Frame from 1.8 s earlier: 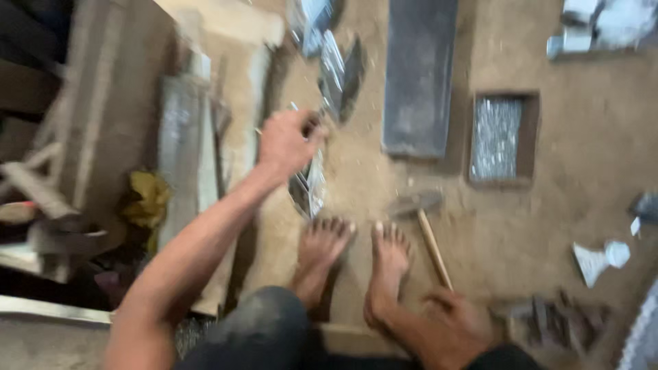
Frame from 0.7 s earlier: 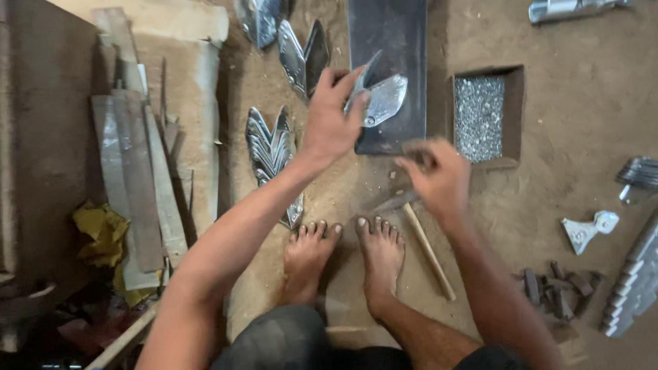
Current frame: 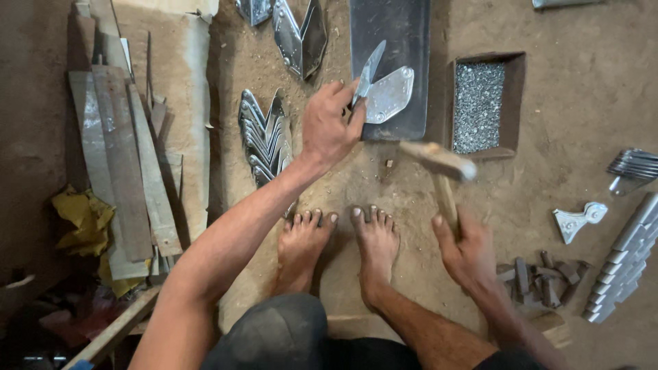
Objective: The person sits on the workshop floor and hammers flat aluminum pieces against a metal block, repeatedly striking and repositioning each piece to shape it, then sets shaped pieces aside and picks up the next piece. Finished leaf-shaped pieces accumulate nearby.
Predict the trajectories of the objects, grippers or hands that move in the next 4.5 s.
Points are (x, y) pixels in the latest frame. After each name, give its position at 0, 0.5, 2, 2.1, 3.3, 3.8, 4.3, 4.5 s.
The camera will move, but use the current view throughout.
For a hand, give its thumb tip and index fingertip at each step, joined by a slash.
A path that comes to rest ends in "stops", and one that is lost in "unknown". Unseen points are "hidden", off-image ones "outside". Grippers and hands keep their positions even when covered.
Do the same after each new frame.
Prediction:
wooden-handled hammer: (443, 185) (438, 164) (416, 214) (416, 214) (426, 131) (439, 138) (412, 114) (440, 177)
folded leaf-shaped aluminum piece: (382, 90) (393, 90) (358, 81) (347, 70) (359, 75) (359, 75) (362, 72) (360, 60)
left hand: (364, 104)/(362, 79) (368, 106)/(376, 72) (347, 88)/(343, 92) (337, 77)/(337, 82) (348, 82)/(347, 81) (348, 81)/(347, 81) (348, 79)/(347, 75) (350, 76)/(336, 45)
right hand: (440, 220)/(446, 219) (435, 196)/(441, 188) (429, 173)/(431, 172) (402, 134)/(409, 127) (434, 172)/(439, 181) (442, 176)/(454, 178) (423, 170)/(430, 174) (432, 199)/(444, 204)

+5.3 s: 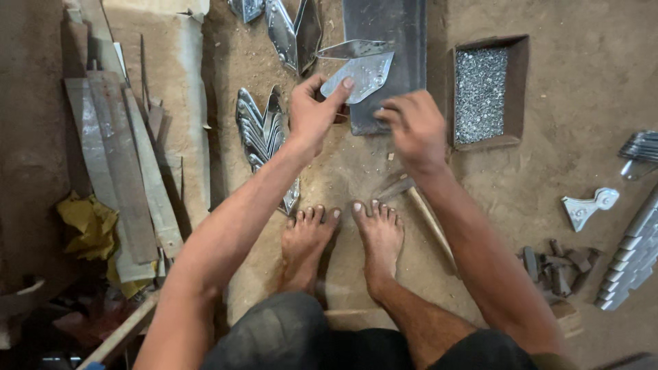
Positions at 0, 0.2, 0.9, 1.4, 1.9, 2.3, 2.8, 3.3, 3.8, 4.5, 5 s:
wooden-handled hammer: (424, 211) (424, 211) (438, 149) (425, 125) (533, 210) (431, 204) (431, 204) (431, 204) (427, 194) (441, 153) (443, 140)
folded leaf-shaped aluminum piece: (360, 70) (365, 83) (369, 94) (370, 91) (371, 91) (348, 67) (251, 95) hidden hidden hidden hidden
folded leaf-shaped aluminum piece: hidden hidden hidden hidden hidden hidden (299, 40) (299, 38) (376, 41) (398, 80) (404, 82)
left hand: (347, 82)/(343, 90) (350, 96)/(348, 103) (356, 103)/(344, 110) (357, 100)/(344, 106) (356, 99)/(342, 107) (352, 96)/(336, 89) (300, 118)/(288, 86) (300, 71)/(290, 16) (362, 54)/(351, 24) (376, 94)/(371, 70) (376, 98)/(382, 64)
right hand: (391, 116)/(396, 112) (427, 178)/(435, 178) (445, 200)/(450, 211) (439, 183)/(446, 194) (437, 189)/(440, 188) (459, 195)/(457, 197) (436, 151)/(435, 145) (444, 146)/(444, 138) (428, 216)/(441, 212) (449, 199)/(458, 199) (446, 186)/(456, 189)

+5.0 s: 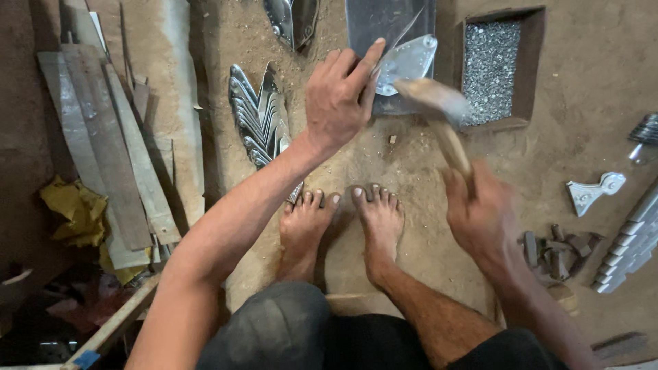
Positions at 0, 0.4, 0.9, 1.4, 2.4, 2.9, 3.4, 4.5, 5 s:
wooden-handled hammer: (442, 121) (458, 137) (428, 135) (423, 193) (434, 181) (441, 117) (478, 149) (429, 200) (429, 190)
folded leaf-shaped aluminum piece: (403, 59) (404, 61) (403, 62) (362, 60) (366, 60) (367, 60) (369, 58) (367, 49) (370, 52)
left hand: (374, 76)/(380, 39) (374, 72)/(383, 35) (370, 63)/(380, 33) (355, 74)/(348, 76) (358, 71)/(354, 69) (360, 71)/(354, 72) (359, 70)/(353, 71) (351, 63)/(344, 71) (354, 63)/(351, 70)
right hand: (444, 169)/(454, 171) (452, 173)/(468, 170) (427, 175)/(440, 182) (442, 163)/(448, 163) (443, 215)/(453, 207) (448, 172)/(456, 170) (457, 188)/(471, 182) (426, 138)/(428, 127) (426, 193)/(442, 181)

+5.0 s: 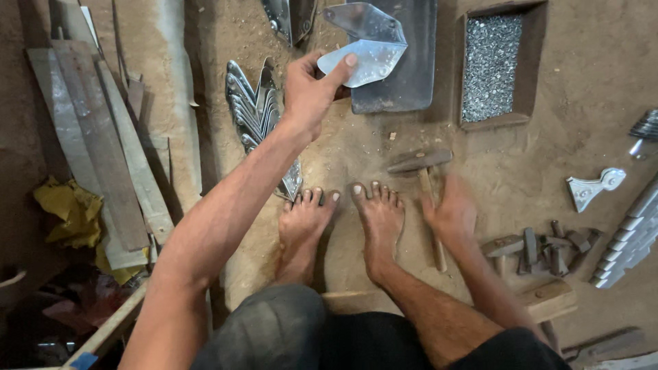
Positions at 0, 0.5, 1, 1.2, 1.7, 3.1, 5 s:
wooden-handled hammer: (427, 187) (446, 166) (426, 86) (449, 103) (551, 139) (441, 179) (440, 180)
left hand: (350, 57)/(347, 65) (354, 48)/(345, 59) (357, 48)/(344, 49) (358, 49)/(343, 44) (354, 45)/(339, 55) unknown
right hand: (423, 190)/(440, 177) (446, 208)/(454, 197) (437, 152)/(447, 160) (440, 151)/(447, 154) (466, 179)/(457, 170) (437, 198)/(453, 202) (436, 200)/(450, 202)

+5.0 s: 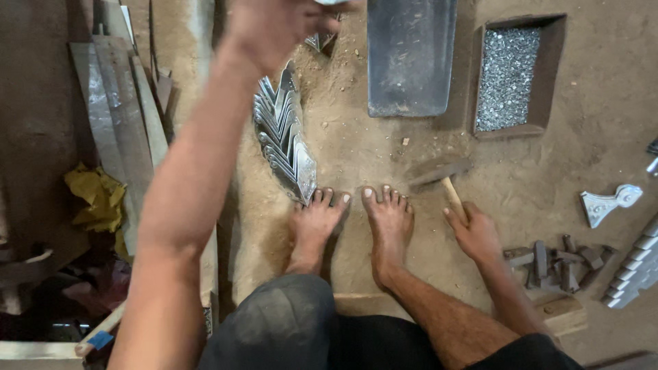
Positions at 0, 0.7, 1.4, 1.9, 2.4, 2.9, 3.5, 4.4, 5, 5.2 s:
wooden-handled hammer: (449, 190) (457, 128) (461, 125) (438, 107) (608, 219) (458, 192) (458, 192) (473, 128) (476, 143) (502, 169)
folded leaf-shaped aluminum piece: (329, 4) (413, 54) (421, 56) (425, 49) (425, 53) (406, 57) (365, 47) (384, 60) stops
left hand: outside (394, 62)/(391, 35) (400, 59)/(408, 25) (395, 64)/(412, 23) (405, 52)/(414, 18) (393, 42)/outside (355, 44)/(356, 51) (375, 62)/(373, 61) stops
right hand: (445, 210)/(459, 212) (458, 186)/(464, 188) (462, 173)/(473, 171) (448, 166)/(448, 181) (522, 220)/(501, 203) (486, 170)/(484, 169) (415, 82)/(417, 74) (463, 169)/(468, 162) (468, 166)/(488, 157) (464, 202)/(479, 186)

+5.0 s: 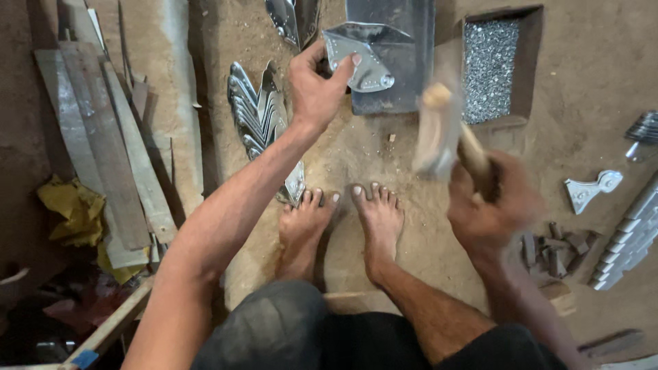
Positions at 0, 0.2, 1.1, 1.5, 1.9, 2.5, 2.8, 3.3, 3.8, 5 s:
wooden-handled hammer: (452, 134) (477, 158) (426, 197) (426, 197) (424, 178) (425, 102) (423, 96) (546, 219) (442, 182) (430, 177)
folded leaf-shaped aluminum piece: (363, 57) (362, 55) (377, 57) (355, 35) (366, 58) (366, 60) (366, 59) (368, 59) (350, 50) hidden
left hand: (353, 58)/(351, 56) (354, 57)/(352, 53) (364, 73)/(352, 77) (336, 38)/(334, 53) (348, 66)/(344, 73) (352, 68)/(341, 76) (353, 68)/(342, 73) (351, 65)/(340, 75) (345, 67)/(339, 67) unknown
right hand: (448, 157)/(467, 147) (443, 192)/(459, 177) (442, 145)/(445, 145) (382, 109)/(404, 79) (429, 199)/(442, 191) (433, 165)/(441, 169) (429, 160)/(439, 162) (439, 160)/(444, 149) (434, 178)/(442, 171) (428, 128)/(431, 115)

